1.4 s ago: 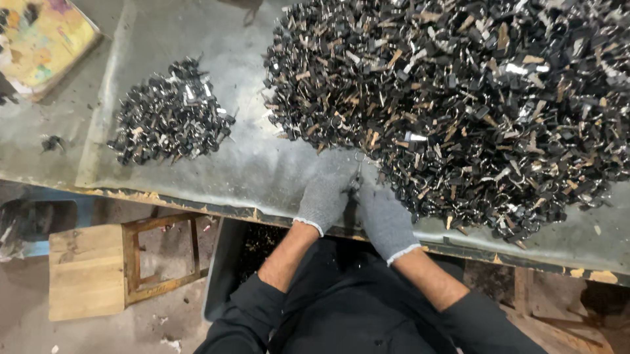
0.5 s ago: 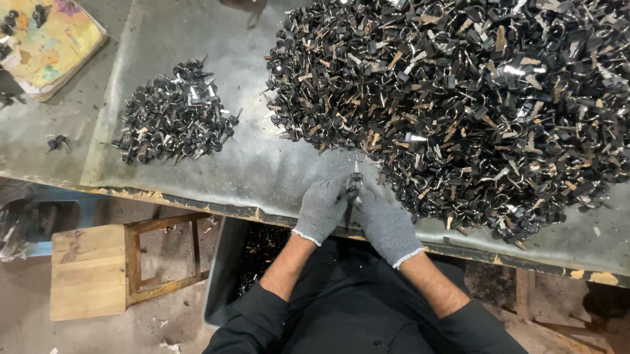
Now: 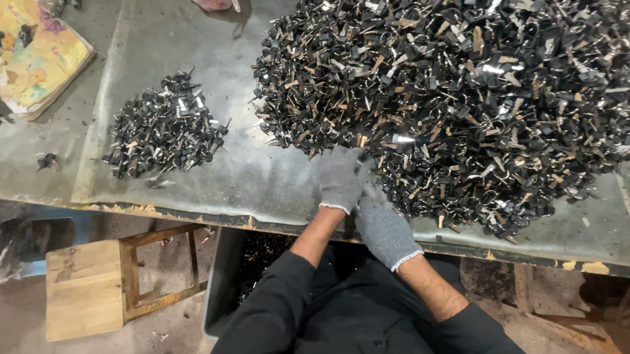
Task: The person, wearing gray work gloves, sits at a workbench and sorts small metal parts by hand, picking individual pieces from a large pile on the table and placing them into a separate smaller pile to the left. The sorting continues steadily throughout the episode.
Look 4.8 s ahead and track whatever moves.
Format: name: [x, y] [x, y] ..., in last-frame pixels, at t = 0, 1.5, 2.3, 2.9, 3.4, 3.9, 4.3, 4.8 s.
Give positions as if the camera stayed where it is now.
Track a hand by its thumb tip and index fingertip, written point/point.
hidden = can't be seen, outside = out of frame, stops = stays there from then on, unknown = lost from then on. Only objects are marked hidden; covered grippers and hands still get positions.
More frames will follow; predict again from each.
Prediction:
black-headed keys on a ring: [156, 182] [129, 186] stops
black-headed keys on a ring: hidden [369, 194] [358, 190] [356, 186] [355, 189] [355, 187] [340, 183] [361, 207]
left hand: [370, 166]/[359, 156] [357, 199]/[366, 186] [350, 199]/[351, 194] [350, 198]/[350, 192] [346, 197]/[353, 189] [350, 203]/[352, 192] [338, 193]/[324, 171] [354, 186]/[352, 177]
right hand: [362, 221]/[369, 213] [373, 214]/[384, 207] [367, 207]/[371, 199] [366, 206]/[374, 200] [365, 206]/[376, 198] [360, 210]/[368, 198] [359, 220]/[364, 192] [366, 221]/[375, 189]

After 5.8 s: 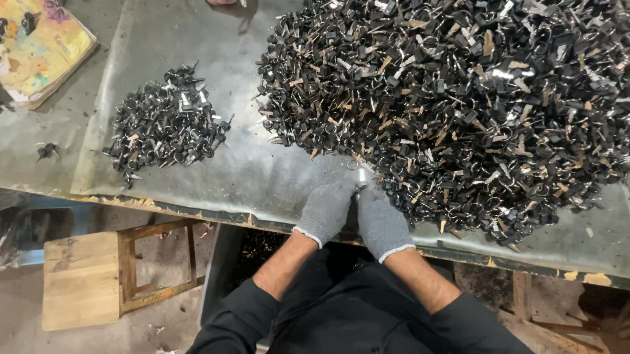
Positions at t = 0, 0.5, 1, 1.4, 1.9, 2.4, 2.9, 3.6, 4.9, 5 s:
black-headed keys on a ring: [360, 181] [358, 185] [357, 186] [359, 188] [361, 191] [358, 190] [359, 190] [355, 205] [250, 146] [223, 142]
left hand: [347, 196]/[355, 187] [347, 199]/[348, 196] [349, 197]/[352, 195] [345, 199]/[354, 178] [348, 203]/[353, 190] [343, 200]/[346, 186] [345, 206]/[344, 200] [350, 209]/[345, 205] [349, 167]/[348, 149] [367, 150]/[360, 132]
right hand: [367, 207]/[371, 196] [362, 204]/[371, 200] [372, 205]/[375, 198] [368, 210]/[379, 201] [369, 208]/[376, 197] [369, 211]/[377, 199] [360, 213]/[365, 198] [361, 226]/[363, 201] [357, 211]/[364, 199] [356, 211]/[363, 198]

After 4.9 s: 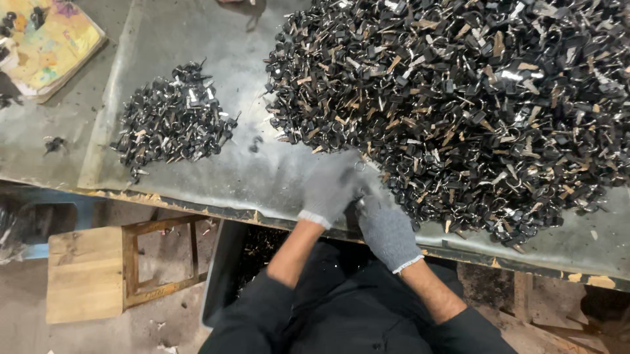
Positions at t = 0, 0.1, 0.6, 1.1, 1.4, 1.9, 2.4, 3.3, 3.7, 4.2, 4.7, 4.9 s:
black-headed keys on a ring: [256, 144] [230, 139] stops
black-headed keys on a ring: hidden hidden [368, 193] [362, 194] [363, 193] [364, 194] [363, 193] [360, 190] [354, 202] [362, 194] [343, 186] [349, 191]
left hand: [354, 166]/[353, 148] [373, 149]/[366, 132] [359, 202]/[358, 195] [350, 203]/[352, 197] [351, 204]/[354, 197] [350, 205]/[354, 200] [350, 205]/[356, 195] [346, 206]/[344, 200] [348, 212]/[344, 213] [355, 212]/[354, 205] [351, 196]/[343, 184] [355, 200]/[347, 188]
right hand: [362, 211]/[368, 198] [360, 210]/[368, 198] [370, 216]/[381, 191] [362, 207]/[370, 198] [367, 214]/[379, 196] [361, 218]/[370, 208] [370, 207]/[377, 197] [363, 206]/[370, 200] [363, 217]/[362, 186] [372, 220]/[378, 188] [369, 213]/[385, 190] [361, 219]/[365, 181]

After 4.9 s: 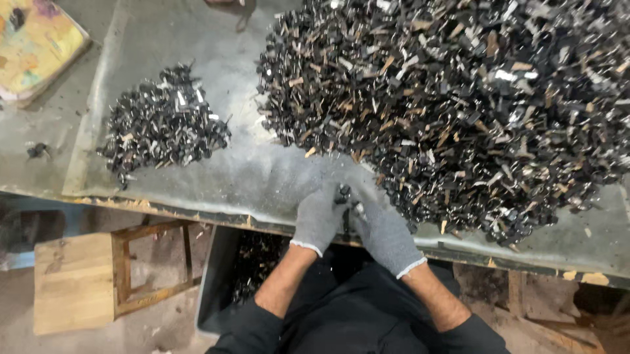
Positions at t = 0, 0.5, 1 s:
left hand: [349, 203]/[341, 191] [340, 209]/[339, 205] [336, 203]/[338, 202]
right hand: [356, 222]/[359, 183] [356, 219]/[359, 200] [356, 212]/[358, 205]

